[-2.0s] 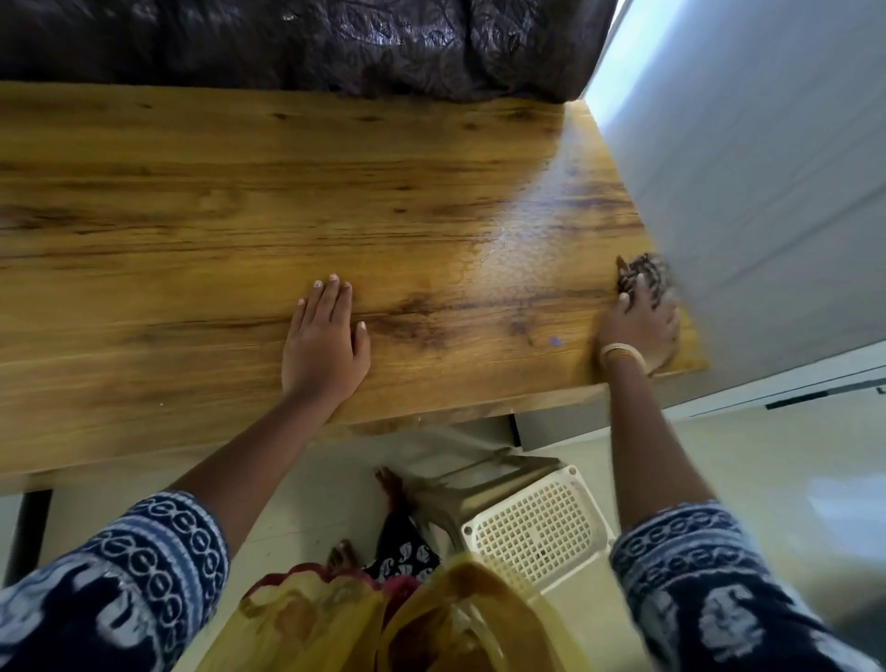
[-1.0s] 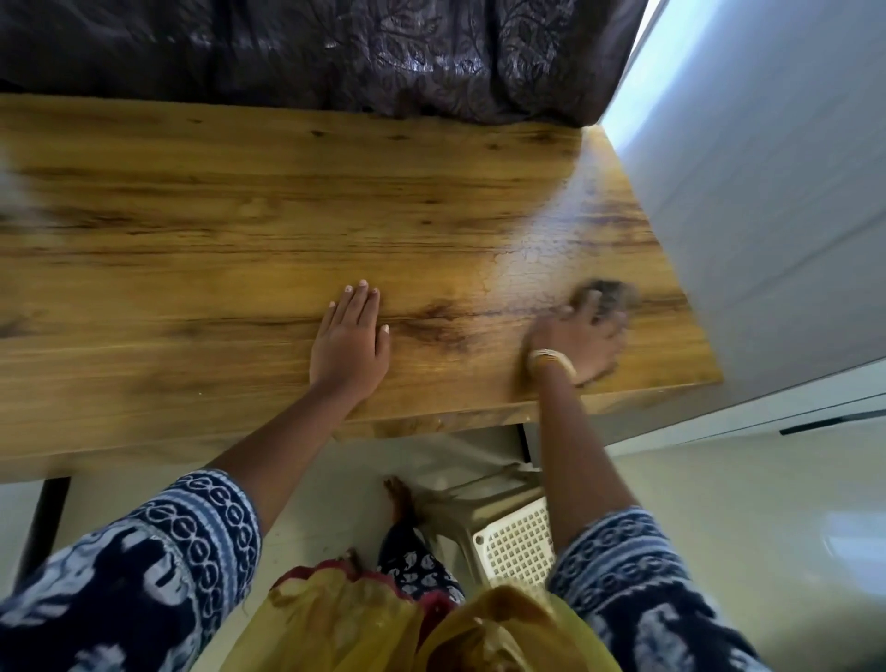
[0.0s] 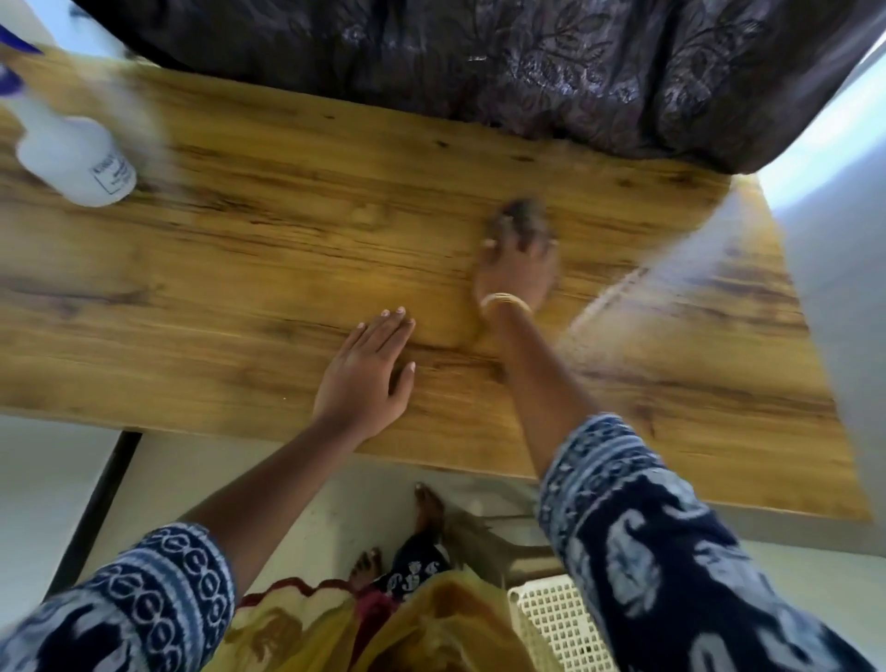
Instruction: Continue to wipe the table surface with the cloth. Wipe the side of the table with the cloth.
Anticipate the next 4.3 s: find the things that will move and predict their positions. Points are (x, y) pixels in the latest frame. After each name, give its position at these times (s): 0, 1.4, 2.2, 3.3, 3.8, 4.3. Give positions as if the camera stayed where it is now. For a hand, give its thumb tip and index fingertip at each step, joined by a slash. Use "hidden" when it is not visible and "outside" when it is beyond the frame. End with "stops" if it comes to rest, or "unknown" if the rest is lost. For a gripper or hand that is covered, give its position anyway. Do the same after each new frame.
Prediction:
brown patterned cloth: (521, 224) (608, 329) (63, 315) (122, 311) outside outside
left hand: (408, 362)/(405, 320) (304, 357)/(301, 318) (8, 429)/(25, 370) outside outside outside
right hand: (505, 243)/(522, 221) (584, 361)/(608, 335) (65, 369)/(71, 332) (75, 347)/(122, 316) outside outside

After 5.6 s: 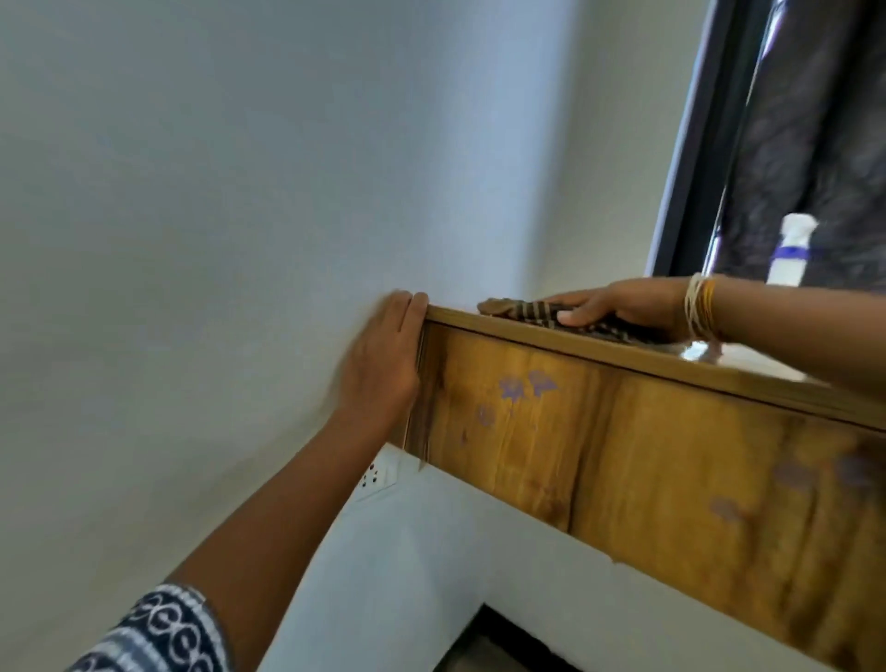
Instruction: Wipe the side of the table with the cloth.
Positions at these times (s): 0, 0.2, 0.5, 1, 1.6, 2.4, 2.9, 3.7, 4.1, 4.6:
brown patterned cloth: (547, 316) (575, 321) (585, 322) (517, 317) (409, 395) (406, 405) (487, 453) (490, 373) (604, 359) (504, 331)
left hand: (403, 344)/(416, 297) (398, 343)/(419, 294) (407, 364)/(412, 294) (441, 461)/(390, 393) (387, 508)/(384, 445) (382, 518)/(369, 449) (415, 376)/(421, 321) (415, 341)/(436, 303) stops
right hand: (557, 323)/(535, 323) (586, 325)/(557, 318) (601, 326)/(588, 314) (540, 339)/(502, 309) (396, 457)/(396, 433) (430, 450)/(404, 405) (512, 520)/(483, 456) (510, 434)/(495, 380) (609, 443)/(611, 377) (514, 413)/(511, 350)

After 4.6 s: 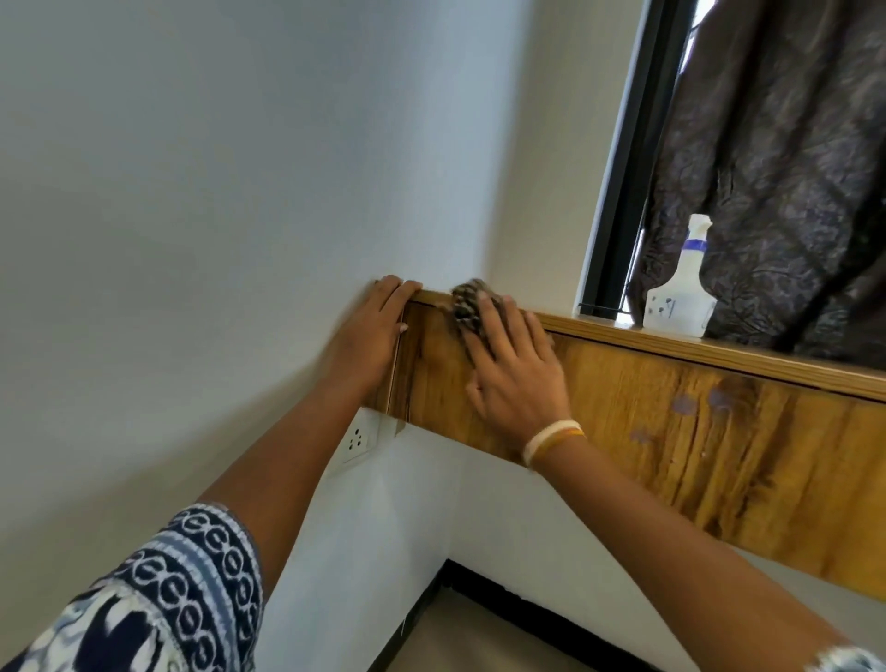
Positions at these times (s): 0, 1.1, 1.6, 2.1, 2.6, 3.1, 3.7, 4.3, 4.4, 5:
brown patterned cloth: (473, 308) (677, 358) (693, 334) (687, 487) (701, 448) (696, 401) outside (870, 436) outside (735, 387)
left hand: (397, 321)/(413, 283) (486, 329)/(492, 296) (541, 342)/(552, 312) (536, 340)/(551, 310) (537, 344)/(553, 309) (536, 344)/(556, 310) (677, 373)/(698, 338) (776, 369)/(818, 353) (736, 360)/(781, 347) (422, 293)/(446, 291)
right hand: (482, 375)/(479, 323) (659, 439)/(657, 380) (734, 402)/(699, 339) (736, 548)/(684, 490) (711, 527)/(683, 463) (655, 469)/(656, 409) outside (857, 507)/(868, 439) outside (665, 428)/(703, 376)

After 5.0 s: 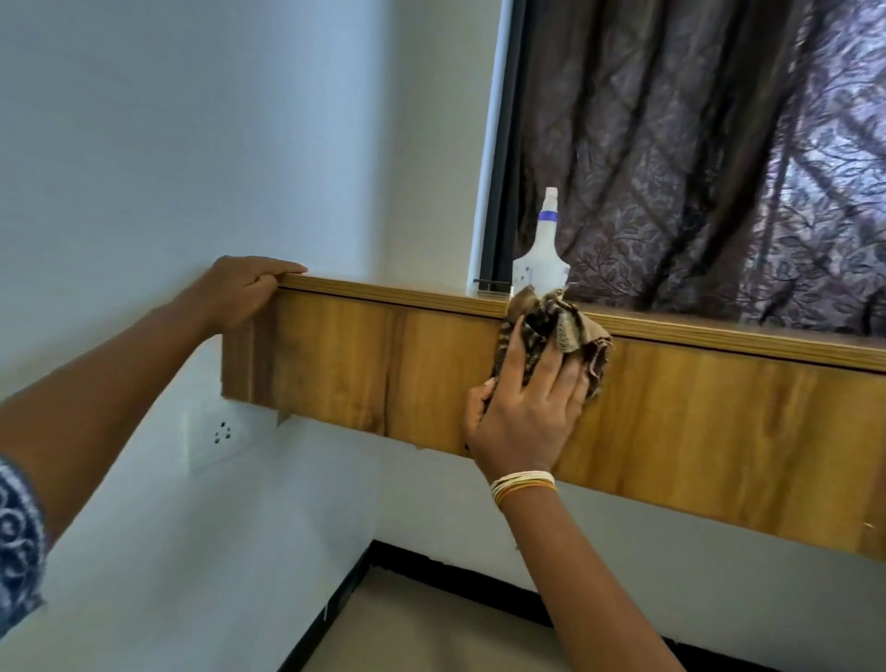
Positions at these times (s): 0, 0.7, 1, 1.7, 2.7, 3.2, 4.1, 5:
brown patterned cloth: (551, 339) (295, 313) (288, 299) (370, 349) (623, 344) (638, 345) outside outside
left hand: (267, 274)/(299, 271) (252, 285)/(267, 265) (251, 279)/(267, 269) (251, 283)/(265, 265) (422, 321)/(433, 283) (526, 334)/(535, 301) (805, 323)/(782, 326) (882, 324)/(829, 354)
right hand: (498, 383)/(526, 332) (289, 394)/(287, 346) (320, 357)/(303, 317) (382, 420)/(369, 369) (575, 399)/(592, 337) (607, 408)/(618, 343) (877, 474)/outside outside

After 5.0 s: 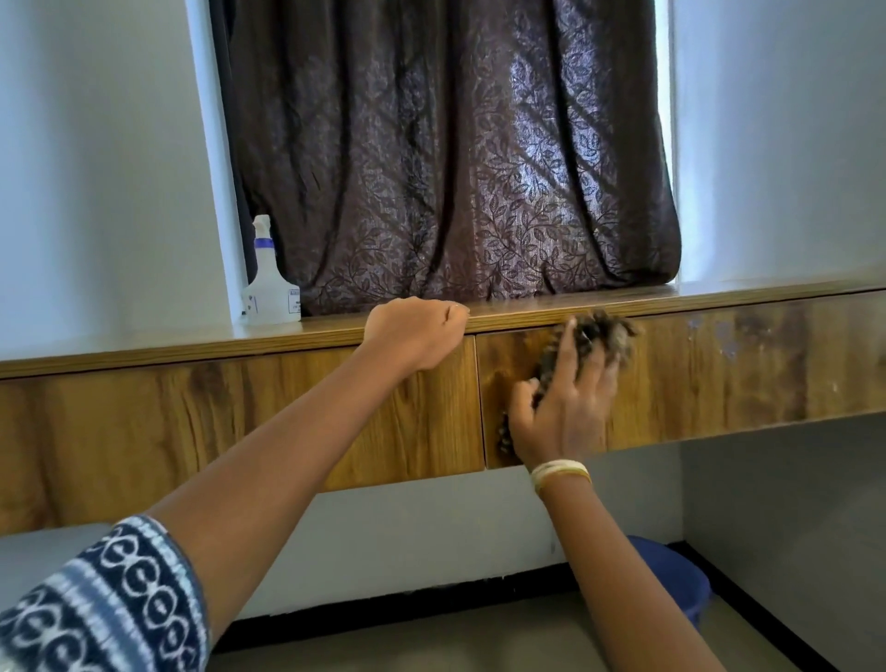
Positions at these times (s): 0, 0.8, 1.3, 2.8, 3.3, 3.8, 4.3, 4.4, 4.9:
brown patterned cloth: (584, 353) (549, 322) (556, 316) (845, 355) (760, 351) (678, 338) (861, 328) outside outside
left hand: (452, 300)/(447, 327) (459, 299)/(440, 341) (460, 301)/(432, 331) (643, 299)/(637, 288) (636, 302)/(634, 288) (639, 297)/(645, 279) (795, 287)/(793, 267) (808, 286)/(802, 273) (818, 280)/(787, 292)
right hand: (534, 377)/(576, 322) (516, 347)/(540, 302) (520, 355)/(536, 303) (796, 367)/(846, 330) (741, 390)/(748, 329) (667, 392)/(664, 327) (828, 356)/(868, 301) (868, 346)/outside outside

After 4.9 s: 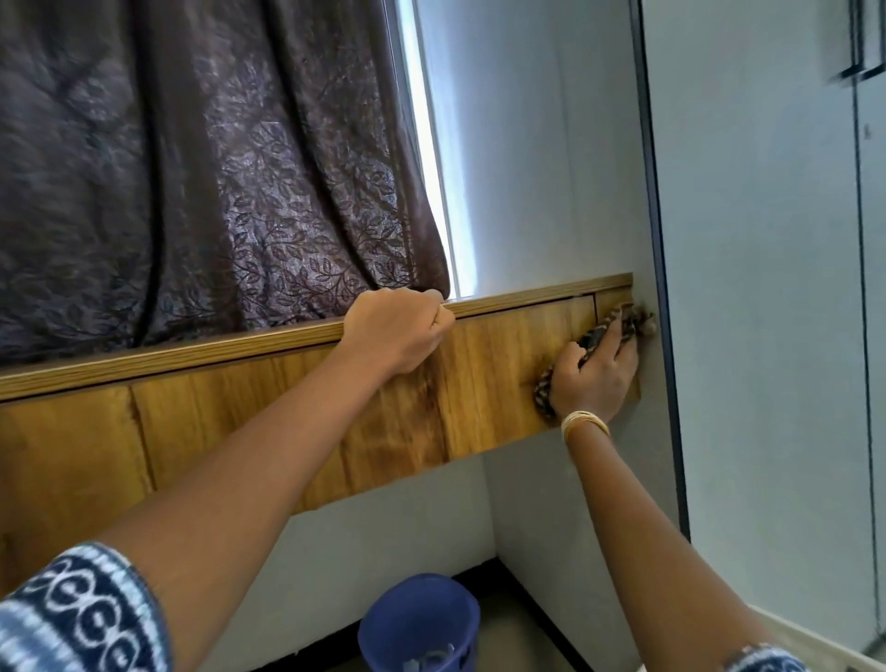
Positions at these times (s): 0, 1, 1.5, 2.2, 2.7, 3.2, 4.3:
brown patterned cloth: (604, 346) (542, 277) (602, 291) (607, 382) (521, 303) (485, 311) (221, 463)
left hand: (439, 303)/(428, 315) (444, 300)/(428, 314) (444, 301)/(430, 316) (445, 301)/(428, 320) (443, 301)/(425, 317) (65, 376)/(122, 325) outside
right hand: (575, 342)/(614, 321) (494, 301)/(509, 262) (578, 308)/(603, 262) (583, 351)/(625, 355) (488, 338)/(500, 286) (444, 347)/(464, 298) (173, 543)/(175, 451)

